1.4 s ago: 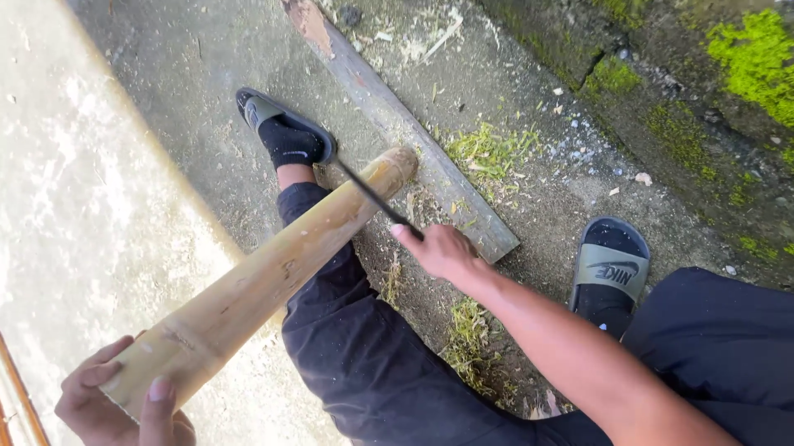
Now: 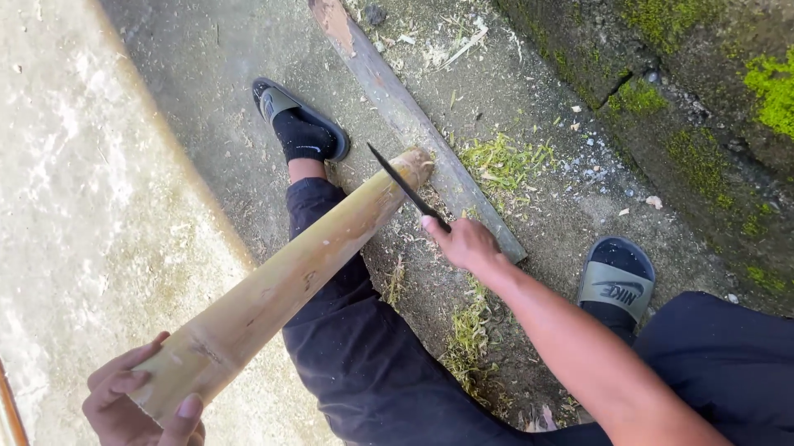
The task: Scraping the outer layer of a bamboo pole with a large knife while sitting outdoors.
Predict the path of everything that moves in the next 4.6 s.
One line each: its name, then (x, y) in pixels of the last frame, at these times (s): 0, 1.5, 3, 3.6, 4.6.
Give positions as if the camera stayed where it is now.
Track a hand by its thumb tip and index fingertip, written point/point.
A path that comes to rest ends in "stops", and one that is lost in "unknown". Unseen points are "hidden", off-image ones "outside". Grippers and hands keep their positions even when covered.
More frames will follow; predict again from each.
bamboo pole: (283, 285) (239, 318) (242, 342) stops
left hand: (193, 388)/(141, 375) (182, 401)/(140, 387) (216, 429)/(176, 416) (218, 421)/(175, 406) (225, 425)/(181, 413)
right hand: (417, 225)/(449, 254) (427, 222)/(461, 249) (431, 211)/(463, 244) (444, 211)/(473, 248) (438, 208)/(468, 246)

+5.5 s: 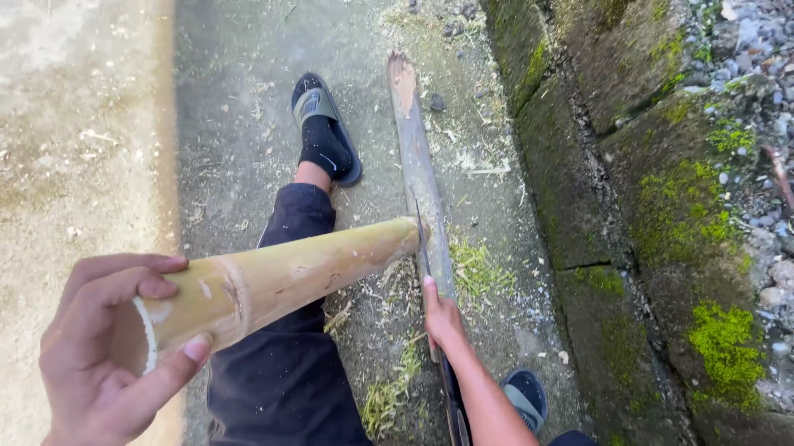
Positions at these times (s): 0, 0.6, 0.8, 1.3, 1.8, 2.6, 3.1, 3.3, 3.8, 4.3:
bamboo pole: (275, 281) (313, 233) (319, 226) (306, 239) (310, 230) (290, 228) (298, 236) (297, 239) (309, 267) (303, 258)
large dark knife: (423, 248) (430, 241) (412, 230) (417, 249) (418, 230) (410, 218) (413, 230) (410, 221) (424, 227) (419, 217)
left hand: (204, 328)/(166, 281) (236, 246)/(211, 187) (246, 236)/(228, 175) (229, 233)/(214, 171) (216, 243)/(196, 183) (175, 248)/(151, 194) (186, 264)/(159, 213) (189, 281)/(163, 220) (214, 335)/(190, 284) (199, 327)/(173, 278)
right hand: (429, 274)/(426, 316) (432, 271)/(427, 310) (427, 267)/(425, 311) (428, 271)/(421, 314) (424, 261)/(419, 300) (414, 255)/(414, 293) (418, 261)/(416, 299) (422, 261)/(422, 282) (423, 253)/(420, 290) (426, 255)/(423, 294)

